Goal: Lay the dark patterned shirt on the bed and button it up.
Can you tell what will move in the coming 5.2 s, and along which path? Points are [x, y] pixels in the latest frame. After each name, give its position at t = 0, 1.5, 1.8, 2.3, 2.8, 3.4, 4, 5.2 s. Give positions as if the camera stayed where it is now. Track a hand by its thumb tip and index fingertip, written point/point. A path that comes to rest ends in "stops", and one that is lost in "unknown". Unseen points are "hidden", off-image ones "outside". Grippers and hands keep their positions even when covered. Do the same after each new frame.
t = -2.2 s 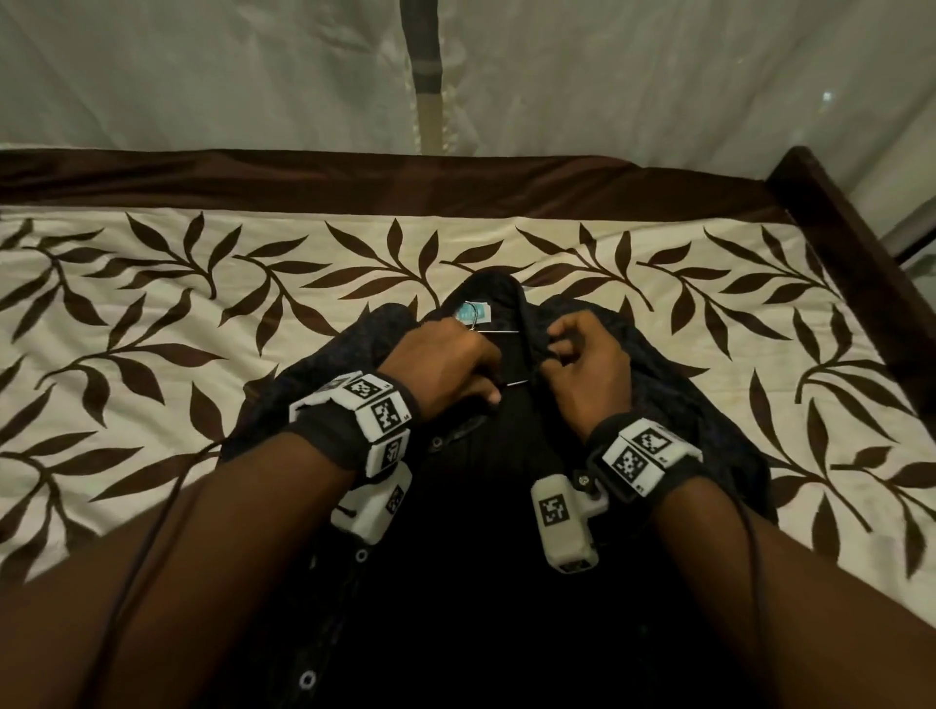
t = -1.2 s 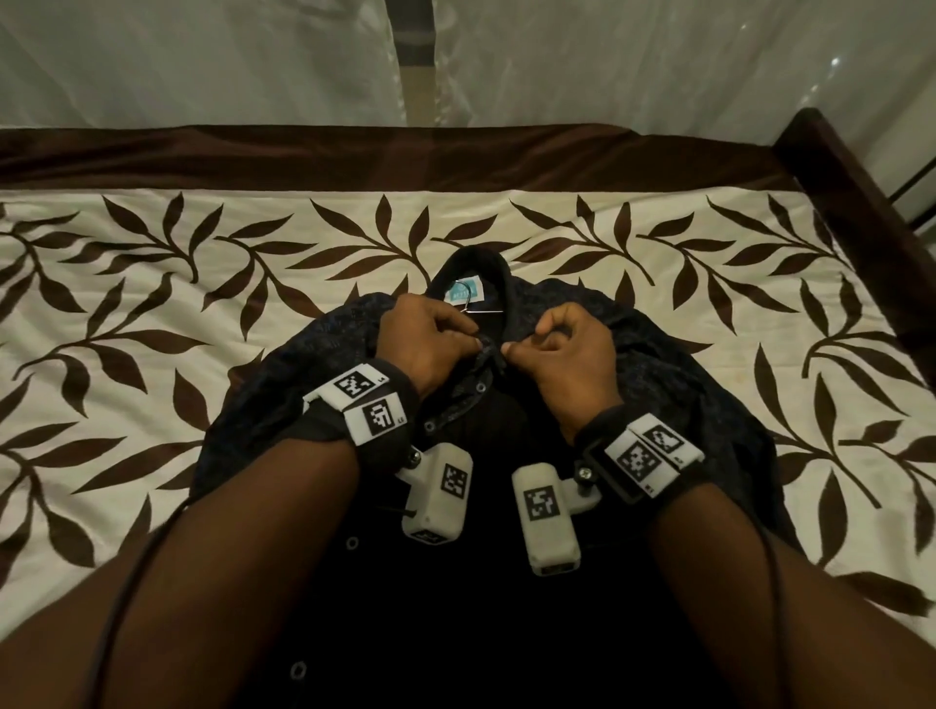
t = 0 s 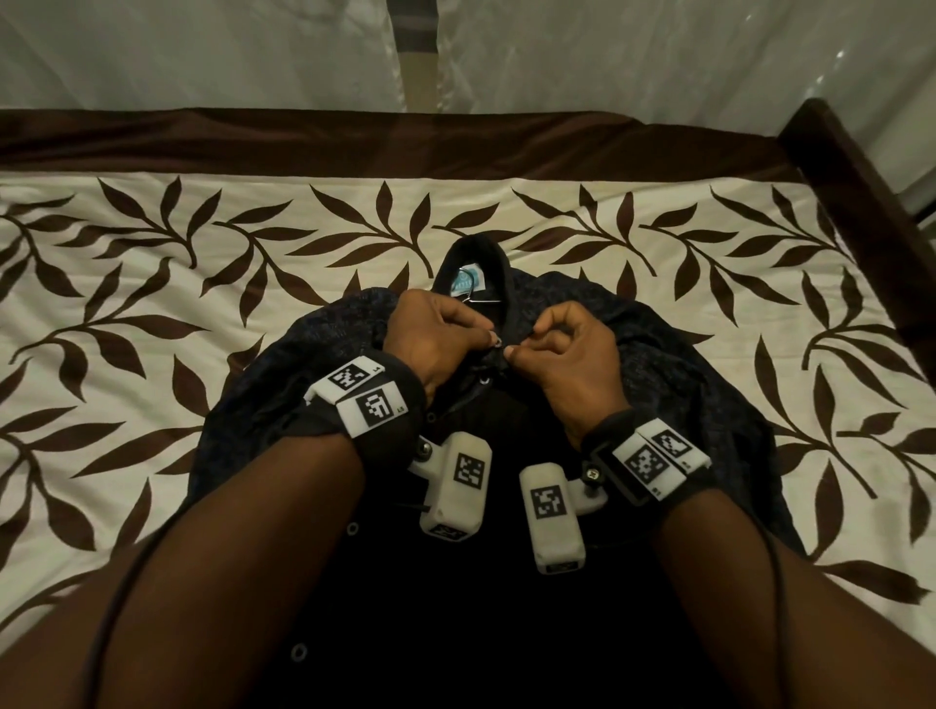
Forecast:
left hand: [493, 337]/[493, 329] [497, 342]/[500, 333] [497, 351]/[499, 340] [499, 350]/[499, 341] [507, 350]/[504, 338] [503, 363]/[501, 348] [509, 344]/[554, 283] [527, 332]/[523, 345]
right hand: [510, 353]/[533, 332] [501, 353]/[516, 334] [508, 357]/[538, 332] [521, 354]/[540, 332] [516, 362]/[545, 339] [506, 373]/[530, 350] [510, 365]/[531, 351] [544, 357]/[552, 365]

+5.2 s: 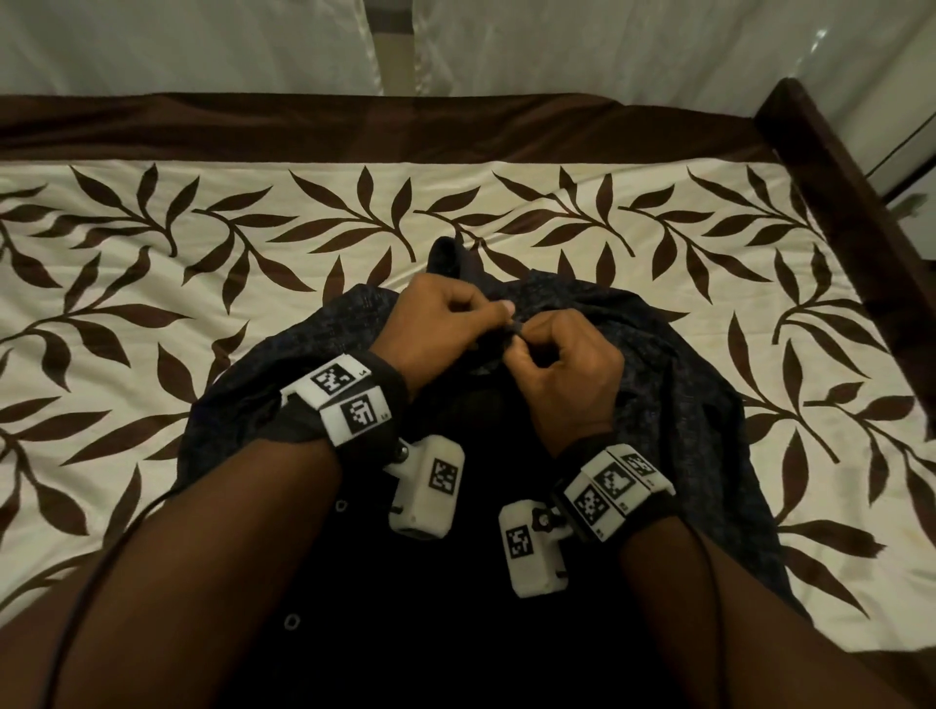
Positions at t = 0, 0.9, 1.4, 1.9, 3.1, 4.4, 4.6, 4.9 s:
dark patterned shirt: [483, 468] [482, 473] [482, 469] [481, 468] [475, 479] [503, 704] [505, 635] [485, 561]
left hand: [505, 311]/[503, 324] [510, 323]/[514, 349] [503, 349]/[519, 338] [484, 346]/[503, 350] [429, 288]/[411, 275] outside outside outside/[429, 688]
right hand: [523, 335]/[531, 343] [527, 347]/[532, 347] [532, 355]/[529, 346] [509, 362]/[506, 360] [540, 333]/[532, 315] outside outside [628, 618]/[608, 618]

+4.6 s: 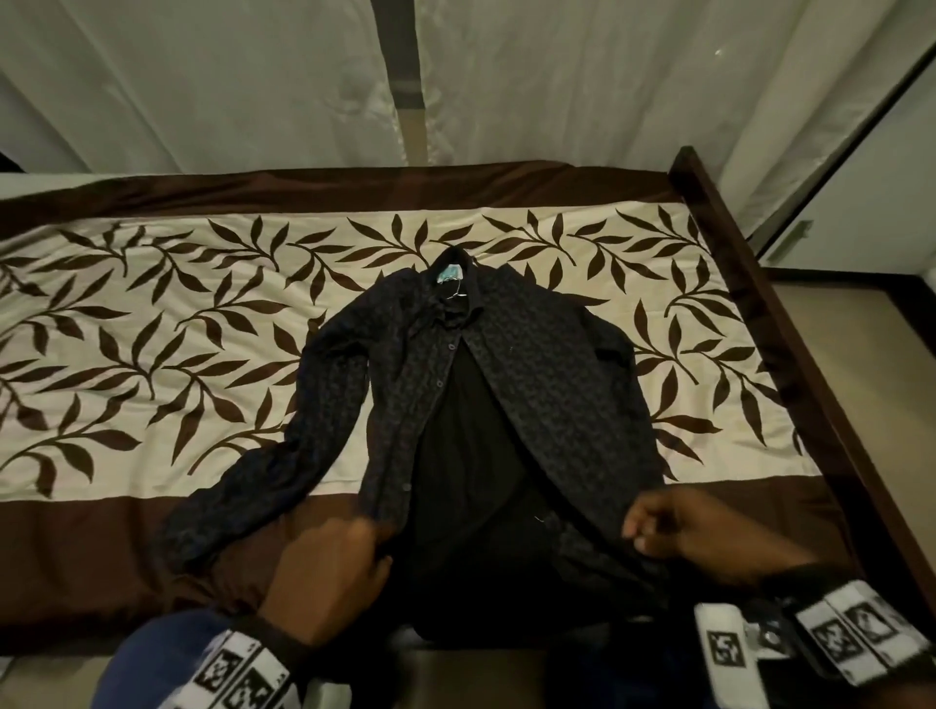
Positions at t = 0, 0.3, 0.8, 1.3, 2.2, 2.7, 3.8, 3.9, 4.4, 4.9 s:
dark patterned shirt: [475, 417] [469, 401] stops
left hand: [400, 553]/[381, 541] [441, 466]/[441, 460] [453, 345]/[454, 340] [456, 350]/[455, 348] [453, 354]/[457, 353] [461, 352]/[463, 349] [467, 351]/[467, 345] [467, 352]/[466, 346] [468, 356]/[468, 349] [458, 352]/[463, 350]
right hand: [642, 551]/[632, 551] [541, 430]/[532, 430] [468, 356]/[480, 345] [482, 343]/[482, 345] [503, 361]/[499, 360] [475, 353]/[469, 340] [483, 345]/[479, 334] [477, 352]/[472, 341] [478, 356]/[475, 344] [468, 359]/[466, 349]

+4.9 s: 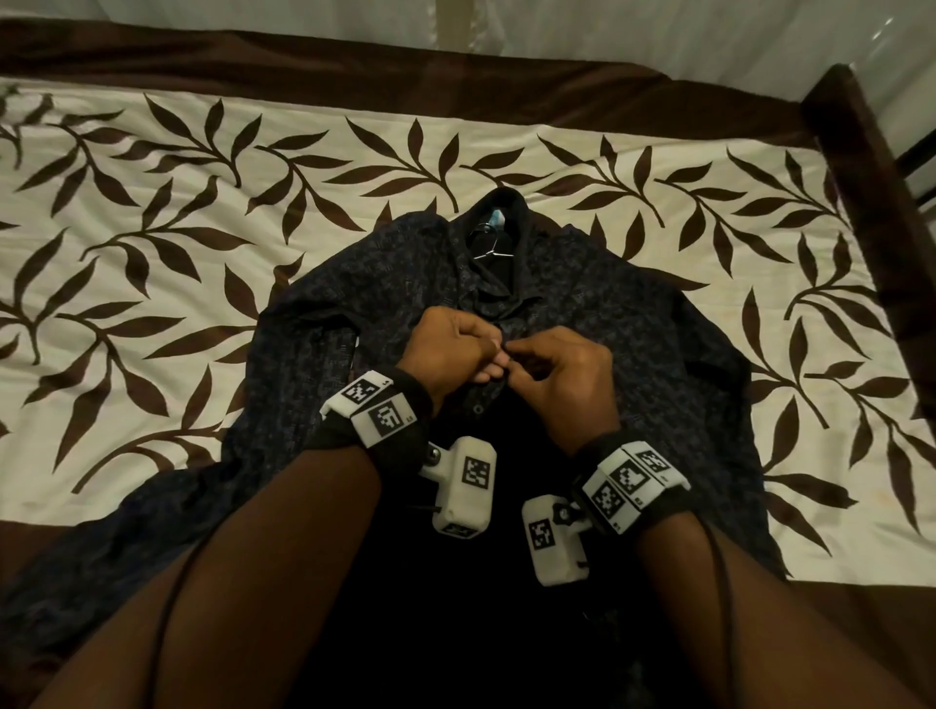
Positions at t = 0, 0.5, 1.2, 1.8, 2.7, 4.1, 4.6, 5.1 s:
dark patterned shirt: [503, 417] [504, 416] [506, 415] [506, 418] [506, 418] [509, 420] [517, 432] [524, 438]
left hand: [491, 346]/[501, 345] [522, 350]/[511, 351] [515, 356]/[507, 353] [513, 357]/[505, 347] [506, 353]/[505, 350] [508, 360]/[491, 337] [487, 414]/[486, 409] [483, 430]/[489, 430]
right hand: [506, 360]/[506, 346] [518, 360]/[527, 345] [520, 360]/[547, 339] [516, 367]/[545, 335] [512, 369]/[530, 336] [520, 357]/[521, 345] [520, 429]/[545, 410] [560, 414]/[557, 423]

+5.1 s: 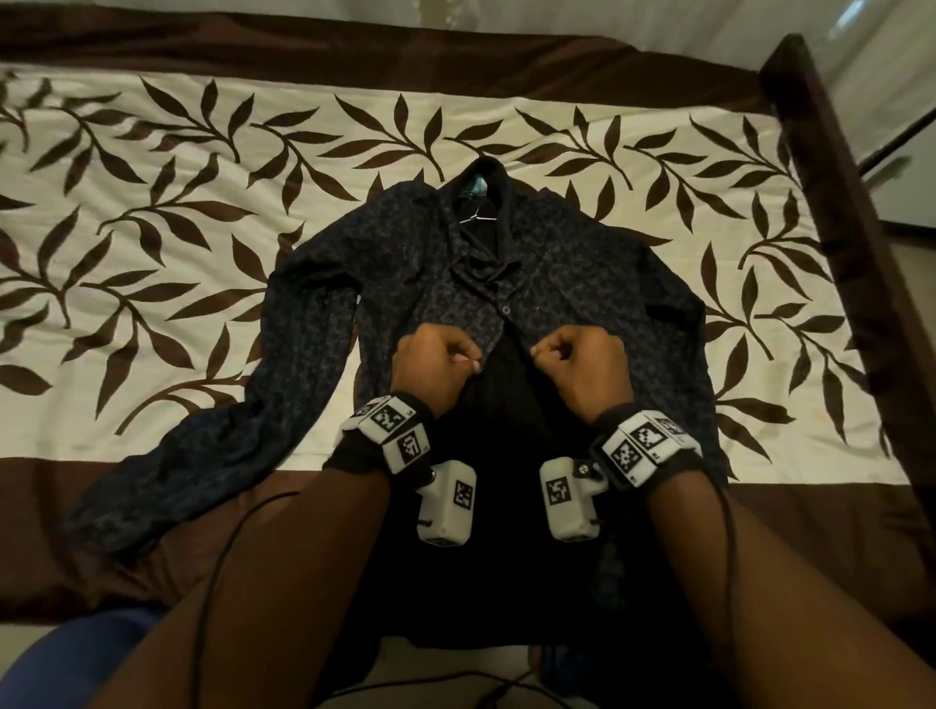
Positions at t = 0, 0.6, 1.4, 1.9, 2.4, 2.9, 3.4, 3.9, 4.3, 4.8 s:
left hand: [474, 368]/[479, 366] [484, 372]/[492, 369] [502, 367]/[502, 359] [493, 365]/[502, 363] [521, 335]/[512, 357] [511, 357]/[510, 354] [522, 348]/[521, 356] [514, 365]/[511, 358] [513, 369]/[508, 350] [491, 397]/[480, 392]
right hand: [540, 352]/[537, 359] [548, 369]/[546, 356] [514, 366]/[517, 347] [502, 375]/[506, 358] [509, 377]/[512, 365] [528, 371]/[534, 356] [530, 361]/[534, 372] [527, 368]/[523, 365] [531, 356]/[524, 358] [550, 421]/[560, 397]

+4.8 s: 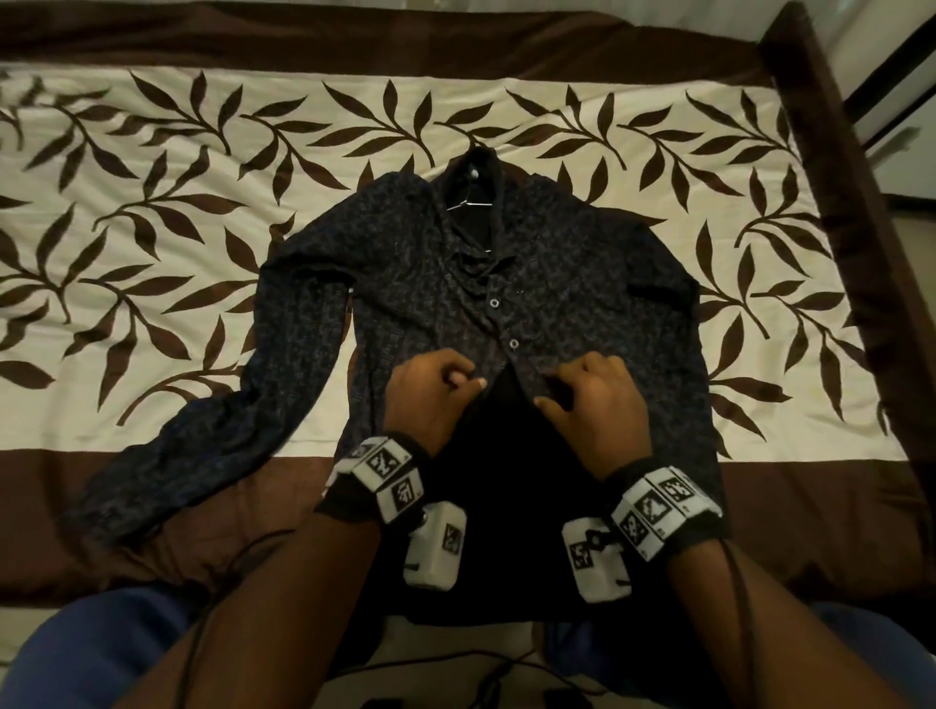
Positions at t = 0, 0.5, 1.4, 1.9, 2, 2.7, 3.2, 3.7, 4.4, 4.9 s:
dark patterned shirt: [509, 358] [512, 374] [513, 370] [515, 374] [515, 374] [515, 373] [519, 380] [524, 386] stops
left hand: [482, 381]/[471, 376] [455, 438]/[446, 430] [513, 426]/[479, 392] [456, 389]/[465, 391] [457, 378]/[471, 382] [475, 407]/[463, 399] [505, 427]/[505, 427] [523, 419]/[521, 414] [510, 393]/[520, 414] [541, 411]/[525, 411]
right hand: [542, 404]/[552, 380] [546, 438]/[567, 419] [557, 412]/[546, 391] [582, 375]/[562, 369] [590, 366]/[568, 359] [561, 403]/[557, 390] [562, 411]/[557, 396] [539, 416]/[535, 392] [516, 423]/[529, 409] [528, 429]/[549, 370]

